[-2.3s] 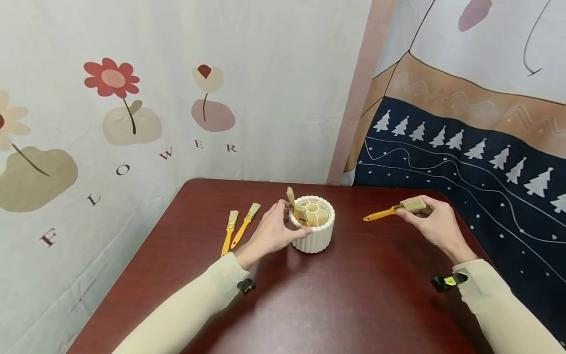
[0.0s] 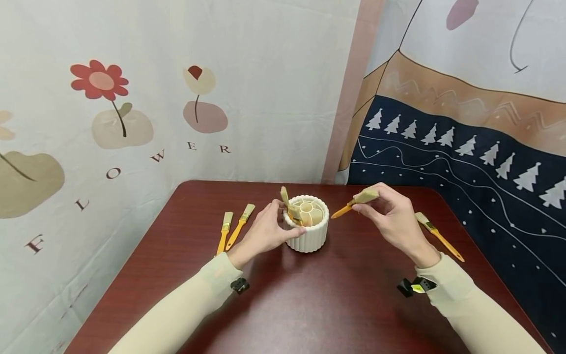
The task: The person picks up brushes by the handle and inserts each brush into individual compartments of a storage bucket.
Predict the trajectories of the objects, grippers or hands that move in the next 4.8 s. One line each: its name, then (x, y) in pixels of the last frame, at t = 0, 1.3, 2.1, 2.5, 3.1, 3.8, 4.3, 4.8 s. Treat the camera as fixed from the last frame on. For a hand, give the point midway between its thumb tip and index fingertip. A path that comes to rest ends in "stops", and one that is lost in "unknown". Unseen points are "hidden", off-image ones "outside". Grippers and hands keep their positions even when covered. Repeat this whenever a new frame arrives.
yellow-handled paintbrush: (354, 203) (325, 208) (320, 210) (319, 212) (317, 214) stops
right hand: (350, 205) (320, 213) (313, 219) (312, 220) (310, 222) (309, 222) (311, 221) (319, 220)

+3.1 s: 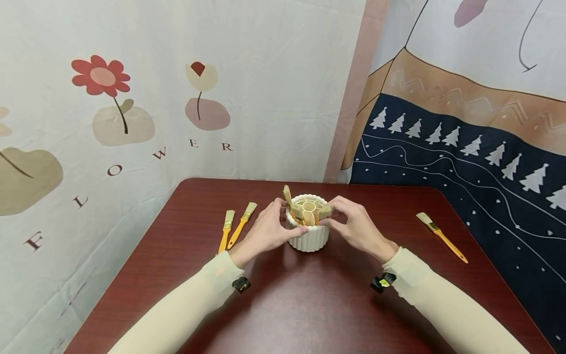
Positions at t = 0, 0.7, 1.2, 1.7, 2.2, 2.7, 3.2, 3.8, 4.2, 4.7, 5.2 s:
yellow-handled paintbrush: (440, 234) (440, 234) (440, 234) (440, 234) (440, 234) (440, 234) (440, 234) (440, 234) (440, 234) (440, 234) (436, 223)
right hand: (313, 222) (312, 221) (314, 221) (322, 220) (336, 220) (354, 223) (373, 224) (390, 221) (398, 220) (408, 219) (422, 223)

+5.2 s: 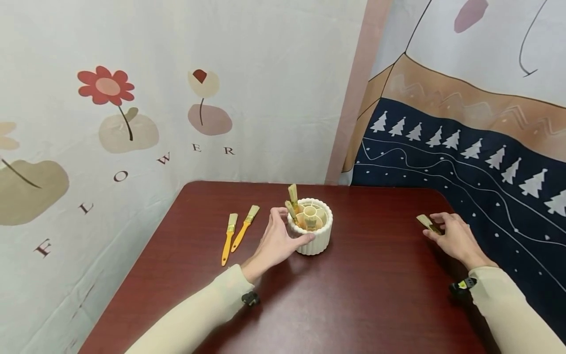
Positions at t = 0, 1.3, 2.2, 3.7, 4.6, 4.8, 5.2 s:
yellow-handled paintbrush: (434, 229) (428, 228) (413, 222) (366, 215) (335, 210) (330, 209) (324, 208)
right hand: (422, 225) (422, 230) (401, 223) (356, 215) (332, 212) (327, 210) (320, 209)

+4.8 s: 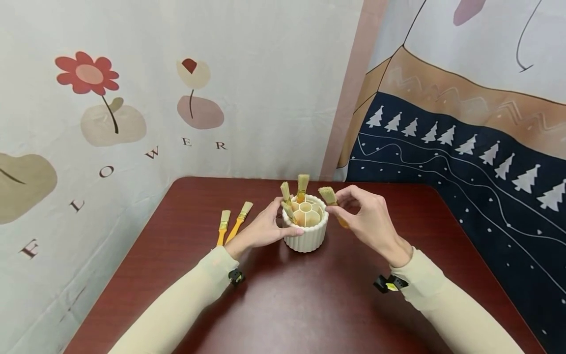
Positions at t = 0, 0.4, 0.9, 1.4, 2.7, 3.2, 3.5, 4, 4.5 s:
yellow-handled paintbrush: (334, 206) (329, 207) (323, 206) (321, 207) (320, 218) (318, 219) (317, 219) (317, 221) (309, 220)
right hand: (325, 207) (317, 206) (310, 205) (307, 206) (305, 223) (304, 224) (303, 225) (303, 225) (306, 216)

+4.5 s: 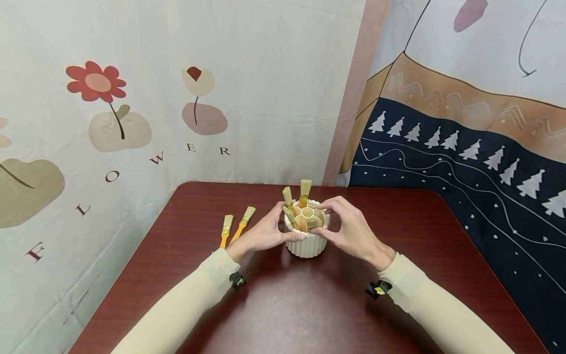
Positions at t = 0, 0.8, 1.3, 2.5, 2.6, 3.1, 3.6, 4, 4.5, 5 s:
yellow-handled paintbrush: (241, 226) (241, 226) (241, 226) (241, 226) (245, 221) (247, 224) (252, 223) stops
left hand: (291, 220) (291, 220) (291, 219) (251, 216) (246, 216) (243, 221) stops

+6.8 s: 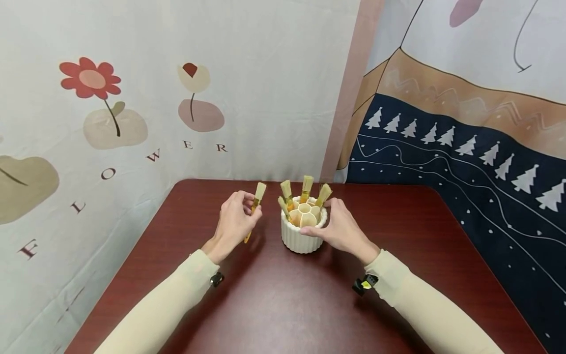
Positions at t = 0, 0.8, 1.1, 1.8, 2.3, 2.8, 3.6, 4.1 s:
yellow-handled paintbrush: (255, 208) (264, 207) (264, 207) (270, 206) (272, 201) (279, 199) (287, 206) (289, 211)
left hand: (248, 204) (256, 202) (256, 202) (261, 201) (262, 198) (268, 195) (281, 207) (283, 215)

